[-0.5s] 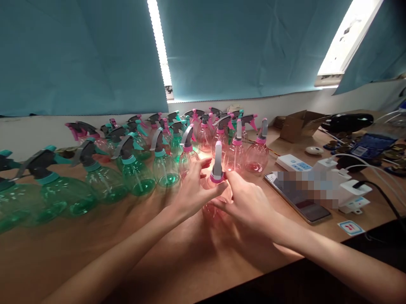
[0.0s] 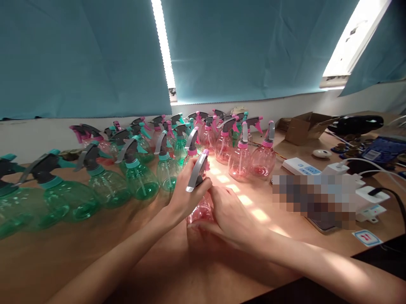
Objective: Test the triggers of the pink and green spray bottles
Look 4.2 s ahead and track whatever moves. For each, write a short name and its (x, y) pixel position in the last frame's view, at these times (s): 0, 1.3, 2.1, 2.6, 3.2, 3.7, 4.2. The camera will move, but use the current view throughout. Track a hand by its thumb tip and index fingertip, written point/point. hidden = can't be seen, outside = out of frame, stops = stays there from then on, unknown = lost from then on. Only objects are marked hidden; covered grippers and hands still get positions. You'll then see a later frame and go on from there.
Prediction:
left hand: (206, 180)/(207, 173) (207, 187)/(210, 168) (208, 191)/(210, 168) (208, 190)/(213, 173) (206, 188)/(211, 183) (207, 190)/(198, 190) (207, 190)/(197, 191)
right hand: (192, 220)/(200, 178) (215, 202)/(210, 195) unknown

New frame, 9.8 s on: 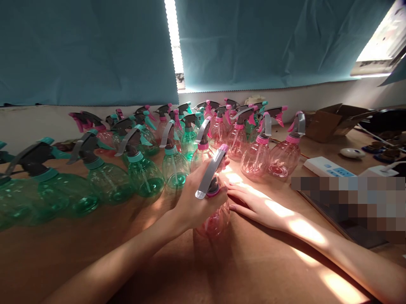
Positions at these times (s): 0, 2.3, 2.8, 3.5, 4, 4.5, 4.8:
pink spray bottle: (213, 202) (239, 171) (236, 163) (232, 152) stops
pink spray bottle: (258, 153) (258, 153) (258, 153) (258, 153) (256, 148) (266, 184) (240, 201)
left hand: (221, 188)/(225, 176) (256, 153)/(241, 140) (224, 176)/(219, 169) (239, 183)/(235, 179) (253, 185)/(249, 184) (262, 185)/(244, 164) (259, 185)/(238, 158)
right hand: (229, 208)/(219, 193) (230, 185)/(233, 166) unknown

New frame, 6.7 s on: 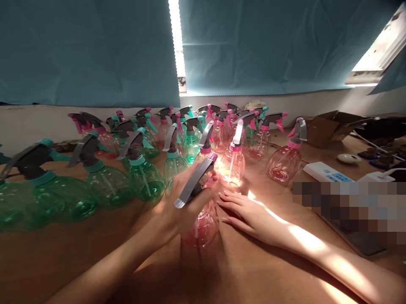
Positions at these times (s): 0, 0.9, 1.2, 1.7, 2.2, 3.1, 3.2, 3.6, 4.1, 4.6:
pink spray bottle: (200, 213) (198, 212) (198, 212) (195, 212) (191, 216) (196, 212) stops
left hand: (210, 186)/(203, 188) (209, 187)/(206, 188) (209, 187)/(205, 189) (210, 187)/(209, 187) (207, 189)/(203, 191) (218, 187)/(219, 174) (220, 188)/(219, 170) (215, 193)/(219, 168) stops

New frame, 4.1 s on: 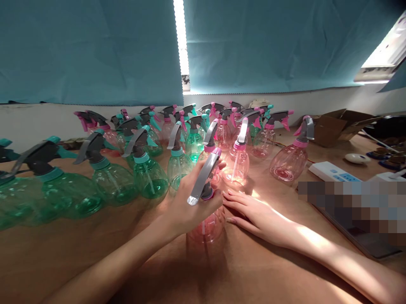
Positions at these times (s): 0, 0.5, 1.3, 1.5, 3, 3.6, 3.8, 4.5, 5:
pink spray bottle: (206, 208) (206, 208) (205, 210) (207, 208) (207, 207) (205, 210) (207, 209) (209, 209) (222, 205)
left hand: (219, 191)/(224, 167) (220, 192)/(224, 169) (218, 190)/(215, 186) (219, 189)/(221, 177) (222, 186)/(221, 165) (219, 191)/(222, 180) (221, 191)/(222, 180) (222, 188)/(220, 182) (234, 186)/(235, 167)
right hand: (229, 219)/(220, 206) (229, 220)/(220, 205) (229, 220)/(221, 203) (229, 219)/(220, 206) (229, 220)/(219, 207) (229, 220)/(221, 206) (229, 219)/(220, 208) (229, 219)/(221, 210) (244, 242)/(231, 218)

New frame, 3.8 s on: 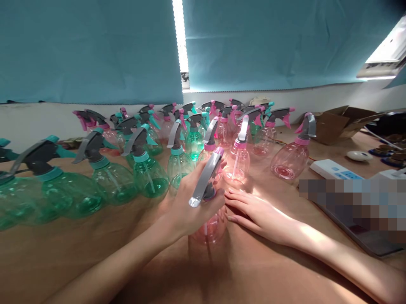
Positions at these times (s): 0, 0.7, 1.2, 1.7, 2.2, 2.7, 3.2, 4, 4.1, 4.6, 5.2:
pink spray bottle: (207, 208) (210, 208) (226, 206) (226, 207) (226, 212) (229, 223) (232, 219) (291, 179) (284, 168) (268, 149) (266, 148)
left hand: (221, 190)/(222, 179) (223, 186)/(220, 181) (235, 185)/(235, 166) (233, 186)/(236, 161) (234, 192)/(240, 177) (236, 199)/(239, 194) (250, 193)/(242, 180) (286, 188)/(270, 157) (271, 194)/(264, 169) (260, 203)/(258, 188) (247, 174)/(244, 165)
right hand: (229, 218)/(221, 206) (229, 217)/(221, 209) (245, 240)/(232, 217) (247, 246)/(239, 208) (254, 234)/(247, 210) (253, 231)/(247, 208) (252, 250)/(244, 208) (278, 189)/(279, 171) (274, 178)/(276, 162) (260, 158)/(265, 147) (258, 155)/(267, 149)

